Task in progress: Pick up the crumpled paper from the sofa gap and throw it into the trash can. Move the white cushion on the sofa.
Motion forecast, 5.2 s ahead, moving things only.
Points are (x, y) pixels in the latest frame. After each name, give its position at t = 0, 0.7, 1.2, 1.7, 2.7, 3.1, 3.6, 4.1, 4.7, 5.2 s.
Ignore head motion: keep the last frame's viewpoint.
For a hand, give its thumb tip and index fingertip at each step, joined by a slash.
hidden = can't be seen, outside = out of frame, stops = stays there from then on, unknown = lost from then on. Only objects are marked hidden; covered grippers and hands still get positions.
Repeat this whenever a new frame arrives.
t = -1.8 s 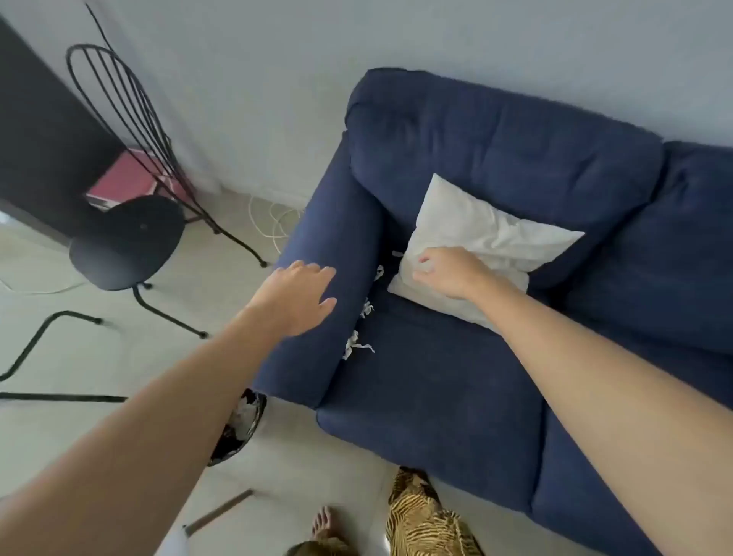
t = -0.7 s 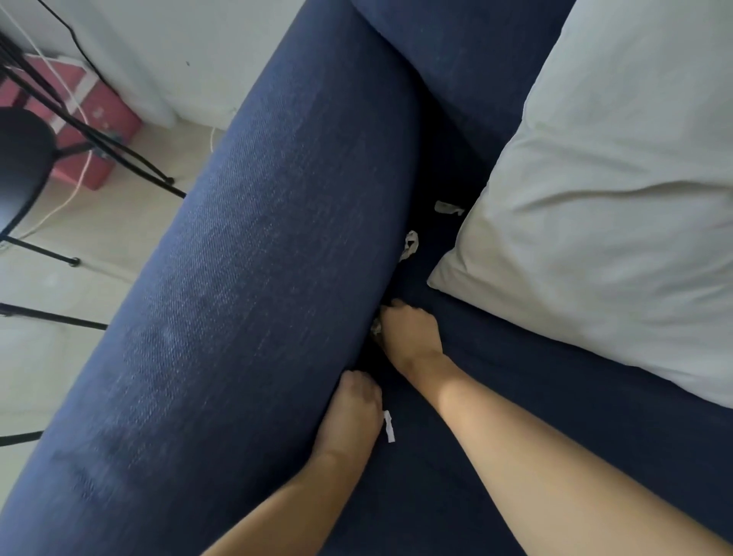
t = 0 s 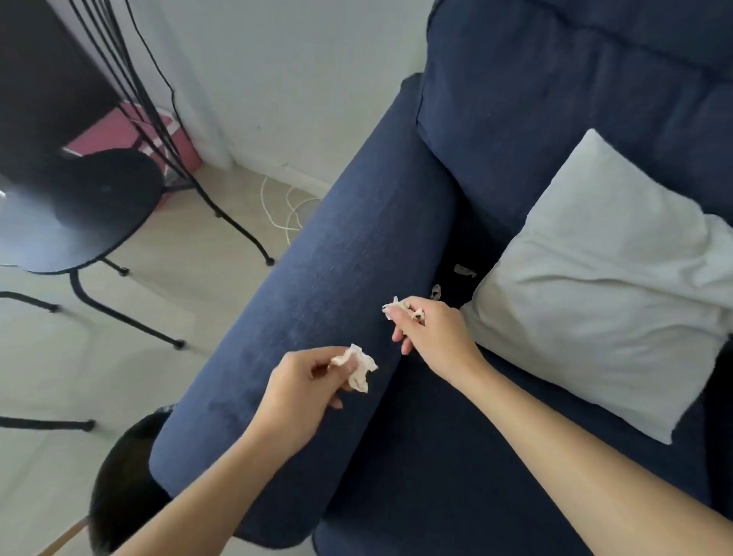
white square cushion: (607, 287) (607, 287) (607, 287) (607, 287) (607, 287) (585, 296) (573, 339) (502, 525) (486, 484) (486, 484)
crumpled white paper wad: (356, 366) (53, 485) (80, 498) (80, 498) hidden hidden hidden hidden hidden hidden
small crumpled white paper: (402, 310) (72, 419) (103, 463) (65, 516) hidden hidden hidden hidden hidden hidden
left hand: (352, 362)/(370, 364) (50, 485)/(66, 480) (41, 540)/(43, 506) outside/(27, 459) (593, 238)/(514, 207) (654, 233)/(554, 202) (636, 254)/(558, 258) (531, 444)/(476, 462) (486, 429)/(468, 367) (441, 328)/(446, 305)
right hand: (390, 304)/(395, 332) (93, 414)/(112, 422) (134, 469)/(133, 447) (63, 451)/(119, 394) outside outside outside (714, 539)/(678, 532) (685, 497)/(727, 484) (507, 294)/(538, 303)

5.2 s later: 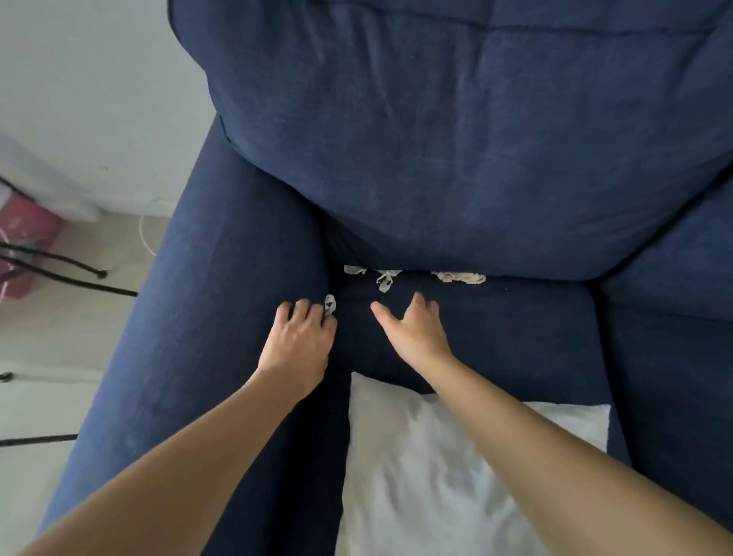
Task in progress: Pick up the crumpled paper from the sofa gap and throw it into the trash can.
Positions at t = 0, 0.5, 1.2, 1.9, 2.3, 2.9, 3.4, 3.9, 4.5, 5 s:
twisted white paper strip: (330, 304) hidden hidden (274, 335) outside outside outside hidden hidden hidden
crumpled white paper scraps: (376, 275) (376, 275) (368, 282) (355, 293) (11, 436) outside outside outside hidden hidden
left hand: (321, 355)/(322, 326) (325, 322)/(331, 287) (335, 323)/(333, 311) (253, 331)/(256, 335) outside outside outside outside (229, 331)/(231, 288) (406, 267)/(388, 255)
right hand: (375, 297)/(417, 290) (350, 278)/(406, 268) (383, 273)/(396, 267) (359, 299)/(343, 308) (61, 374)/(63, 422) outside outside outside (372, 273)/(371, 269) (468, 269)/(504, 280)

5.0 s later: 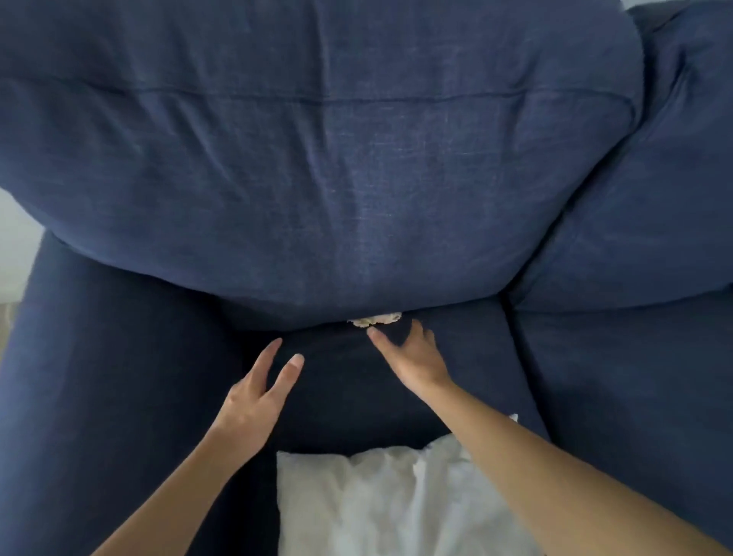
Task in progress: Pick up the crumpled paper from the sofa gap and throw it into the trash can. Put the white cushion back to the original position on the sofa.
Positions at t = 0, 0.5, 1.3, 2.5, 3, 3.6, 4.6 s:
white square cushion: (401, 510) (401, 510) (401, 510) (401, 510) (401, 510) (401, 510) outside
crumpled off-white paper: (376, 320) (371, 320) (73, 425) outside outside hidden hidden
left hand: (297, 355)/(283, 332) (289, 404)/(289, 374) outside outside outside outside (357, 521)/(283, 456)
right hand: (372, 324)/(414, 318) (366, 314)/(400, 302) (91, 409)/(92, 417) outside outside outside (488, 501)/(512, 449)

